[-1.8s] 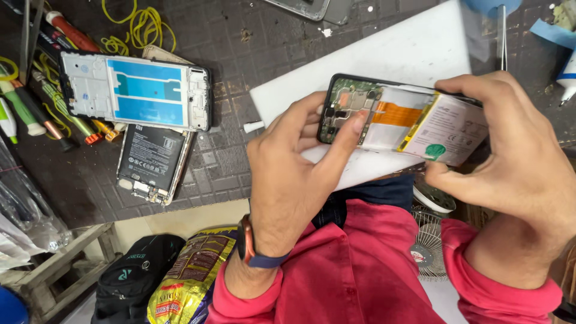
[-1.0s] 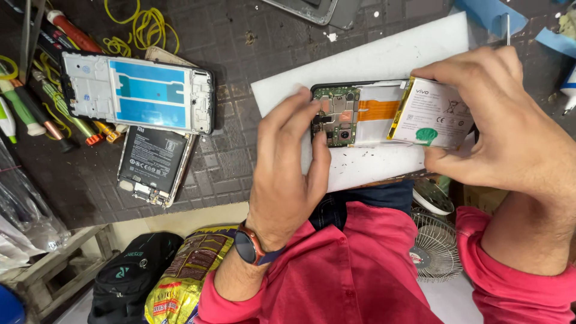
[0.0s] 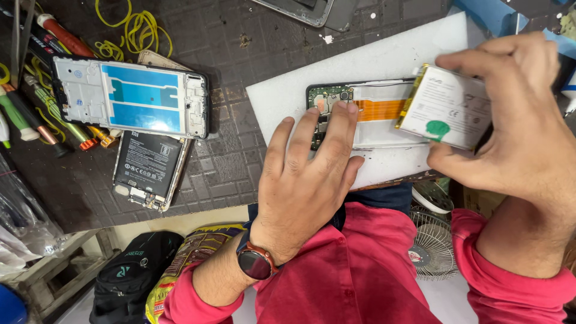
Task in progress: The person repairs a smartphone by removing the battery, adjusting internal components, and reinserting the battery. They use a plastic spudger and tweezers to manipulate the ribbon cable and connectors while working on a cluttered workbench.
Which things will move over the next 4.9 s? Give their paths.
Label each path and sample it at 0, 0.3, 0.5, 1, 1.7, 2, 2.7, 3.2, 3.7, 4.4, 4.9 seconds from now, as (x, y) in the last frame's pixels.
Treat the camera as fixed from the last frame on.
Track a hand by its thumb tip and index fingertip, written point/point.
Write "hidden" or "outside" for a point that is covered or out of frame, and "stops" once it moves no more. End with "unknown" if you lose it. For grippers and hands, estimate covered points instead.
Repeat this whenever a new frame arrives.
white Vivo battery with green sticker: (447, 107) (410, 119) (405, 115) (402, 115) stops
orange ribbon cable: (382, 110) (363, 112) (360, 111) hidden hidden hidden hidden hidden hidden hidden hidden
left hand: (356, 155)/(350, 108) (354, 157)/(349, 108) (352, 158)/(350, 109) (356, 153)/(353, 106) (360, 147)/(354, 102) (358, 149)/(354, 102) (368, 144)/(356, 98) (364, 145)/(354, 100) (364, 145)/(356, 98) (360, 150)/(351, 114) (362, 149)/(349, 115)
right hand: (438, 147)/(444, 68) (414, 158)/(407, 88) (410, 158)/(397, 97) (395, 153)/(379, 109) (386, 147)/(380, 100) (385, 154)/(390, 99) (386, 158)/(392, 102) (384, 155)/(388, 103) (376, 160)/(394, 102) stops

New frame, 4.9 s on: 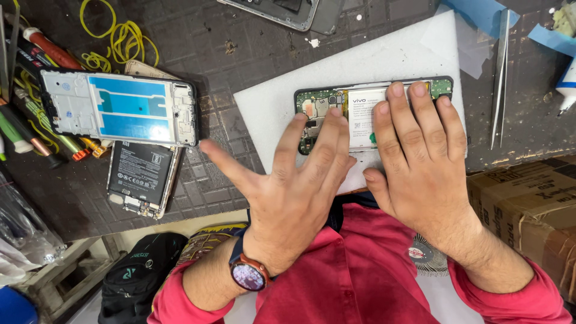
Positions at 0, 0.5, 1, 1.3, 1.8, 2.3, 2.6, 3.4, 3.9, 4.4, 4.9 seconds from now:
opened smartphone with green circuit board: (373, 115) (375, 116) (374, 115) (374, 118) (373, 118) (377, 115) (375, 119) (379, 120) (384, 109) (376, 90) (378, 93)
white Vivo battery with green sticker: (386, 116) (388, 117) (387, 115) (387, 117) (387, 118) (389, 115) (390, 119) (397, 129) (388, 142) (375, 121) (375, 127)
left hand: (348, 156)/(334, 122) (351, 157)/(334, 118) (342, 153)/(328, 114) (350, 155)/(334, 113) (350, 157)/(336, 117) (345, 154)/(333, 119) (351, 157)/(336, 118) (361, 164)/(266, 100) (382, 130)/(378, 103) (370, 100)/(369, 70) (343, 96)/(363, 75)
right hand: (367, 163)/(381, 105) (369, 163)/(382, 105) (370, 161)/(381, 103) (369, 163)/(382, 105) (370, 163)/(381, 106) (369, 160)/(382, 104) (368, 165)/(391, 97) (378, 162)/(411, 83) (391, 144)/(444, 90) (406, 122)/(446, 103) (393, 117)/(403, 104)

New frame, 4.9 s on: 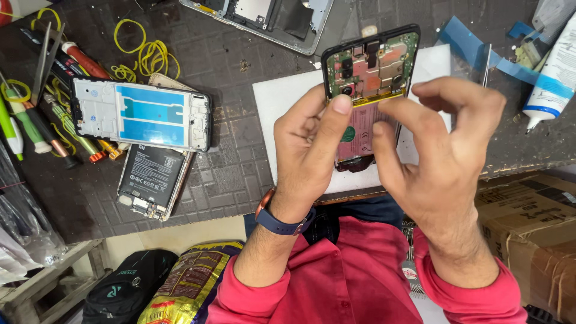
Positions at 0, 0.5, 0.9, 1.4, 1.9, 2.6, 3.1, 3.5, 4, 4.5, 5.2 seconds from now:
opened smartphone with green circuit board: (369, 103) (376, 104) (377, 105) (368, 102) (362, 104) (363, 137) (364, 134) (364, 128) (360, 129) stops
white Vivo battery with green sticker: (367, 128) (368, 133) (365, 138) (362, 163) (501, 138) (472, 68) stops
orange ribbon cable: hidden hidden hidden (372, 123) (368, 124) (353, 153) (366, 137) (373, 134) (360, 138) (357, 140) (353, 142)
left hand: (341, 103)/(357, 89) (338, 107)/(359, 94) (343, 106)/(359, 91) (334, 96)/(351, 79) (330, 95)/(345, 77) (365, 108)/(372, 88) (376, 104)/(379, 84) (365, 131)/(366, 96) (365, 149)/(363, 113) (366, 151)/(360, 112) (347, 161)/(355, 112)
right hand: (381, 124)/(390, 110) (386, 128)/(367, 109) (372, 123)/(371, 99) (373, 165)/(394, 158) (520, 140)/(534, 122) (502, 63)/(497, 45) (390, 144)/(401, 127) (379, 137)/(392, 134) (406, 130)/(389, 118) (397, 126)/(376, 113) (372, 143)/(382, 114)

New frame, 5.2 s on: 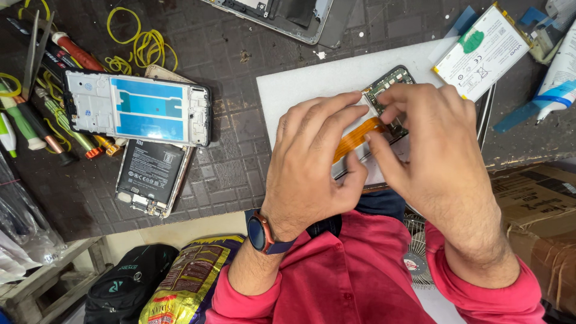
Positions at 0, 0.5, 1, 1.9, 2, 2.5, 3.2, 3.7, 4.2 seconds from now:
opened smartphone with green circuit board: (362, 126) (361, 127) (361, 126) (355, 131) (354, 132) (351, 132) (355, 134) stops
orange ribbon cable: (356, 138) (352, 141) (354, 142) (344, 148) (343, 148) (340, 151) (334, 158) (342, 149) (347, 147)
left hand: (350, 157)/(359, 107) (328, 159)/(350, 119) (334, 158)/(351, 124) (353, 177)/(321, 114) (354, 179)/(320, 115) (352, 179)/(321, 117) (348, 181)/(319, 121) (348, 178)/(330, 151) (347, 179)/(334, 152)
right hand: (376, 138)/(386, 108) (380, 131)/(388, 127) (376, 134)/(383, 127) (370, 130)/(385, 128) (370, 130)/(382, 126) (366, 137)/(369, 135) (343, 158)/(353, 138) (350, 140)/(368, 135) (359, 136)/(373, 130)

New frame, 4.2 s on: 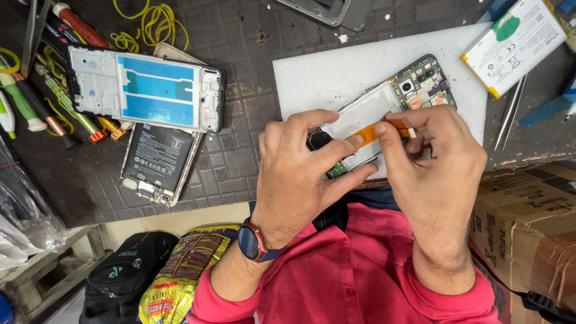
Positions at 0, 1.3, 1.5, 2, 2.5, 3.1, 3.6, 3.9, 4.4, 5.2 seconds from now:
opened smartphone with green circuit board: (381, 117) (390, 113) (385, 110) (385, 110) (385, 110) (386, 108) (388, 110) (388, 107) (391, 103) (392, 111)
orange ribbon cable: (368, 135) (402, 116) (378, 121) (405, 112) (405, 113) (369, 124) (367, 127) (367, 125) (407, 105) (380, 123)
left hand: (366, 169)/(355, 140) (371, 165)/(395, 114) (375, 162)/(402, 108) (375, 163)/(404, 104) (374, 162)/(400, 112) (375, 159)/(405, 111) (376, 159)/(408, 113) (375, 159)/(406, 113) (372, 162)/(403, 114) (352, 160)/(392, 130)
right hand: (382, 124)/(397, 119) (409, 108)/(432, 105) (423, 111)/(439, 106) (436, 110)/(447, 104) (427, 125)/(435, 115) (425, 125)/(433, 114) (423, 131)/(425, 119) (423, 135)/(419, 113) (432, 141)/(412, 121) (435, 136)/(424, 125)

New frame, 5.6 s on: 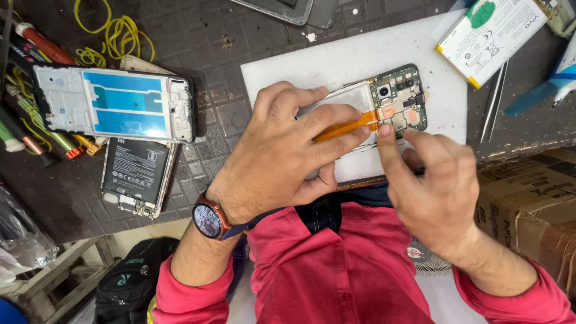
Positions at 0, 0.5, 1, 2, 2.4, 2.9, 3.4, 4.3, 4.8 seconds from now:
orange ribbon cable: (351, 126) (349, 127) (349, 126) (370, 128) (369, 131) (369, 132) (374, 126) stops
left hand: (327, 163)/(365, 134) (325, 164)/(357, 133) (325, 161)/(367, 128) (328, 161)/(367, 115) (329, 163)/(363, 119) (330, 167)/(363, 122) (328, 164)/(365, 118) (327, 165)/(360, 119) (328, 164)/(367, 116)
right hand: (406, 147)/(381, 131) (394, 158)/(384, 128) (400, 155)/(405, 126) (392, 144)/(392, 116) (395, 146)/(387, 121) (390, 135)/(388, 117) (393, 145)/(392, 116) (404, 149)/(383, 121) (402, 144)/(383, 117)

